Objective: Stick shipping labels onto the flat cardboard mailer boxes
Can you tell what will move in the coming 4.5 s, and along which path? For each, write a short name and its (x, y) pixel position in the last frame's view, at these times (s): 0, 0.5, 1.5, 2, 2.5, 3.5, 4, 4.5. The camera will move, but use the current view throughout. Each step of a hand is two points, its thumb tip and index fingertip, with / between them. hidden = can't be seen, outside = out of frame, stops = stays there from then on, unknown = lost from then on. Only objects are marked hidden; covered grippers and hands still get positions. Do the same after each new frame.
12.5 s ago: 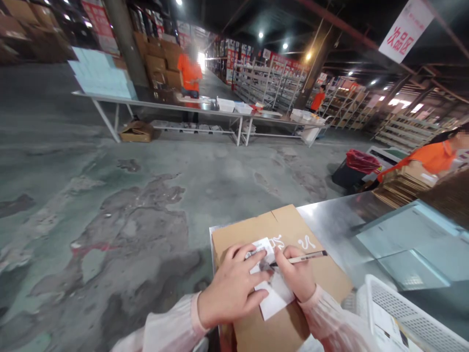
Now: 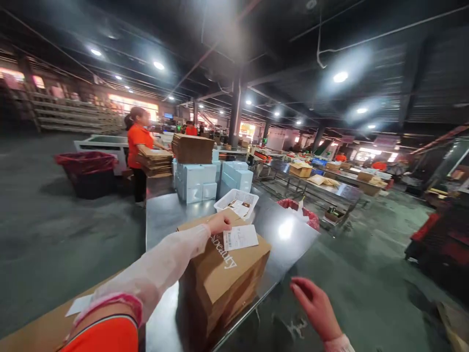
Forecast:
white shipping label: hidden (243, 225) (270, 276) (277, 315) (302, 292) (285, 276) (269, 270) (242, 253)
right hand: (294, 287)/(290, 283) (250, 220)/(248, 219) unknown

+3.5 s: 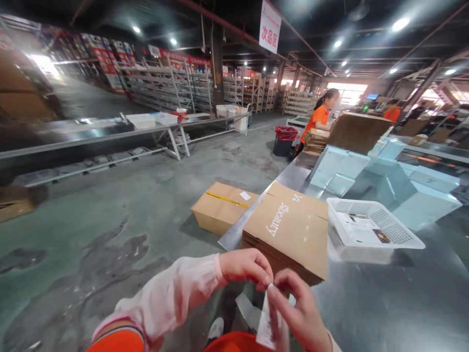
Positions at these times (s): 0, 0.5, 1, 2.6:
white shipping label: (271, 321) (265, 284) (282, 251) (373, 347)
flat brown cardboard mailer box: (289, 225) (289, 225) (289, 225) (372, 337)
left hand: (270, 285)/(271, 286) (267, 279)/(279, 265) unknown
right hand: (270, 286)/(270, 285) (276, 281)/(277, 286) (297, 212)/(305, 215) (362, 314)/(353, 297)

